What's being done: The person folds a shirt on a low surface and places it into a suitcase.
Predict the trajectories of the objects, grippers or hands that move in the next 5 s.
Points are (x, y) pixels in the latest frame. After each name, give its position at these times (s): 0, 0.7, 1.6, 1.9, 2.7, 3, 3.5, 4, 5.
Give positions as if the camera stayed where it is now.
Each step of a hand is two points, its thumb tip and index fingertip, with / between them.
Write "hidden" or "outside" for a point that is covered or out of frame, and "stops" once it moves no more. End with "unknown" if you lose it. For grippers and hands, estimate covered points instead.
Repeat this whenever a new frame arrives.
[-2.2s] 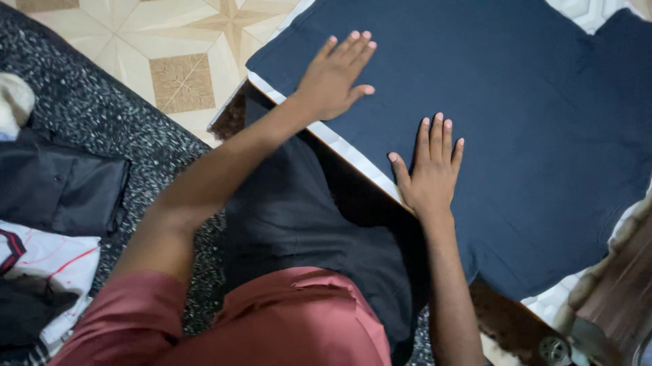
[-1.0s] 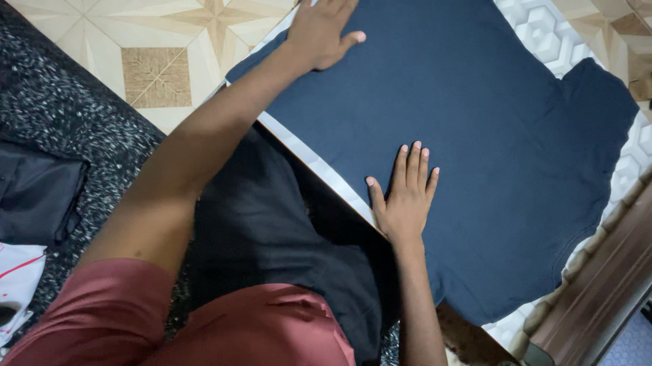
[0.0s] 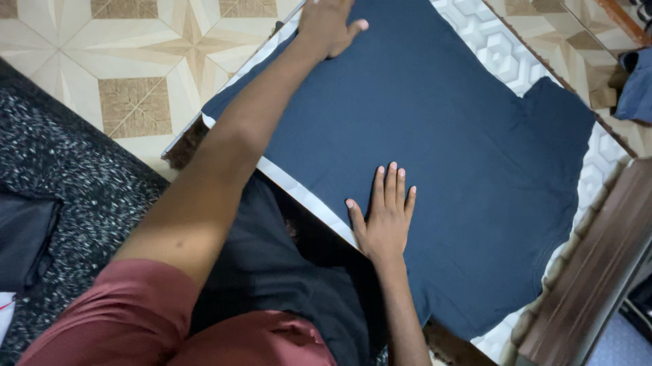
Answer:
navy blue T-shirt: (407, 147) (407, 147) (407, 147) (407, 147) (407, 147) (407, 147) (407, 147) (407, 147) (385, 213)
left hand: (367, 21)/outside (368, 146)/(359, 99) (356, 148)/(349, 102) (357, 147)/(349, 101) (353, 152)/(348, 107) (356, 154)/(353, 108) (355, 148)/(345, 103) (350, 147)/(342, 100) (176, 105)/(193, 102)
right hand: (350, 199)/(385, 168) (413, 213)/(460, 203) (532, 208)/(579, 215) (531, 171)/(565, 162) (538, 105)/(572, 98) unknown

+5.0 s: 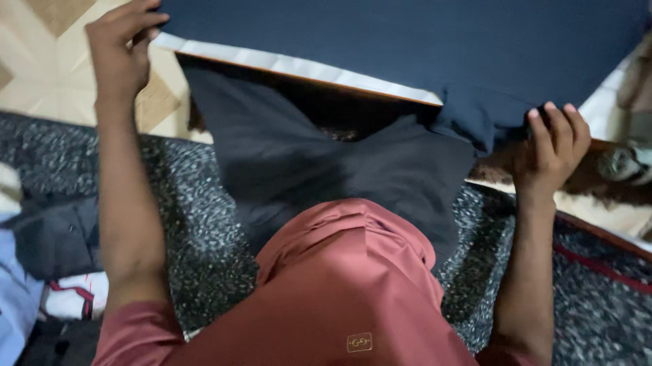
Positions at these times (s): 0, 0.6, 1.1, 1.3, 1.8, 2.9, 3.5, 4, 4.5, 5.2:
navy blue T-shirt: (407, 25) outside outside outside outside outside stops
right hand: (533, 134)/(530, 118) (598, 67)/(603, 60) (582, 51)/(607, 31) (585, 46)/(606, 28) (608, 73)/(619, 57) (426, 52)/outside (364, 52)/outside (362, 54)/outside (370, 59)/(402, 1) (478, 74)/(536, 35)

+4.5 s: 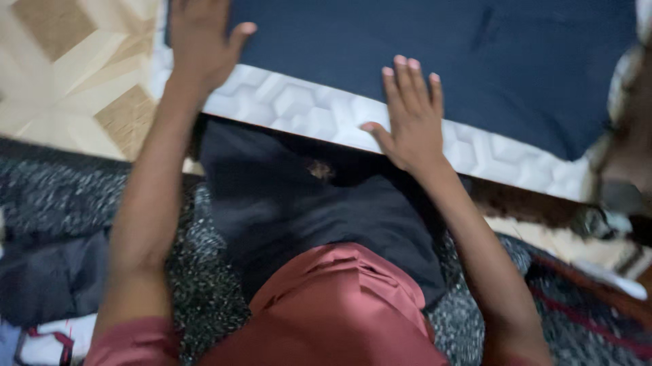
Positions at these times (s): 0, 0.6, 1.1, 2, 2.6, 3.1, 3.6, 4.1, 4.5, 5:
navy blue T-shirt: (392, 30) (392, 30) (398, 21) (408, 6) (380, 11) stops
left hand: (254, 24)/outside (244, 34)/outside (244, 38)/outside unknown
right hand: (361, 121)/(390, 69) (462, 132)/(513, 99) (564, 141)/(582, 131) (544, 159)/(554, 136) (546, 138)/(574, 104) (515, 73)/(563, 44) (513, 89)/(562, 64) (500, 58)/(559, 33) (496, 56)/(550, 28) (444, 89)/(490, 44)

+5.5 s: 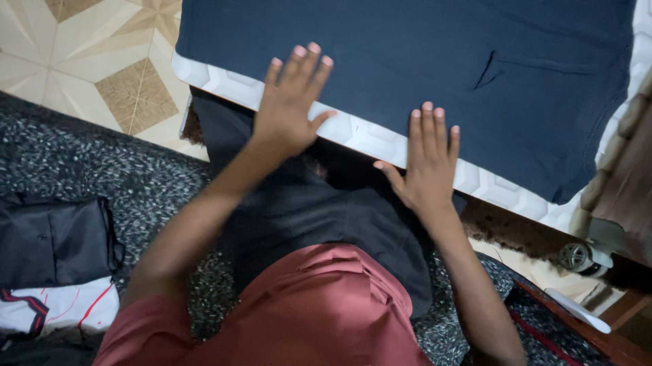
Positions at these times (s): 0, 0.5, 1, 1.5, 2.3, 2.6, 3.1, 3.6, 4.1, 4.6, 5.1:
navy blue T-shirt: (402, 51) (402, 51) (402, 51) (402, 51) (375, 56) (381, 68) (383, 67) (394, 60) (380, 65) (389, 61) (385, 66)
left hand: (335, 111)/(326, 59) (245, 57)/(213, 4) (245, 80)/(217, 33) (223, 2)/outside outside outside outside outside outside outside outside
right hand: (375, 162)/(421, 113) (433, 164)/(496, 126) (488, 198)/(553, 172) (558, 109)/(602, 86) outside (599, 86)/(624, 66) (533, 156)/(542, 136) (455, 106)/(482, 71) (434, 63)/(435, 60) (435, 65)/(436, 63) (441, 47)/(448, 38)

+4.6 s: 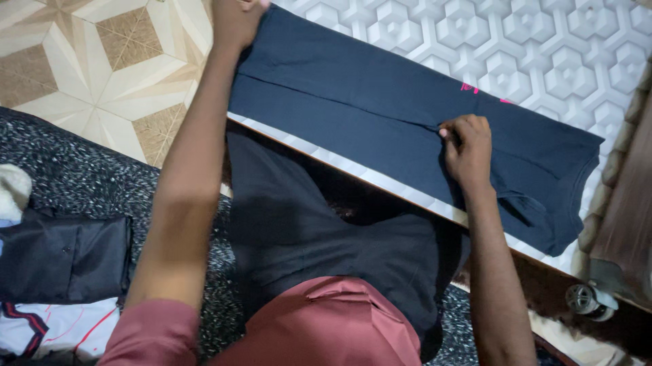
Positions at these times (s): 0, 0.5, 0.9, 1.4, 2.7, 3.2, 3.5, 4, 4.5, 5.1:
navy blue T-shirt: (402, 122) (399, 127) (414, 127) stops
left hand: (264, 4)/(252, 8) (283, 9)/(280, 7) (374, 66)/(354, 25) (326, 64)/(309, 37) unknown
right hand: (443, 130)/(444, 129) (448, 116)/(454, 109) (432, 92)/(466, 64) (434, 92)/(469, 65) (430, 93)/(471, 64) (428, 92)/(470, 62) (432, 95)/(475, 65) (512, 114)/(555, 97) (629, 136)/(627, 134) (632, 144)/(625, 133)

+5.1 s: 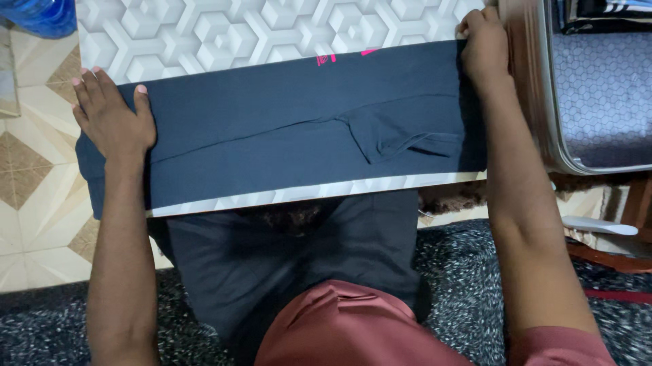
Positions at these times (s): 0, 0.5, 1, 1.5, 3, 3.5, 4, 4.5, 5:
left hand: (141, 89)/(95, 70) (138, 85)/(92, 66) (139, 84)/(91, 67) (212, 95)/(171, 69) (369, 96)/(361, 83) (365, 106)/(365, 91) (418, 115)/(414, 77) (395, 126)/(372, 85) (328, 165)/(308, 127)
right hand: (477, 36)/(466, 30) (389, 69)/(423, 33) (417, 90)/(430, 56) (439, 157)/(445, 150) (454, 100)/(476, 70) (463, 117)/(469, 99) (423, 99)/(449, 68) (420, 102)/(450, 73) (347, 167)/(372, 127)

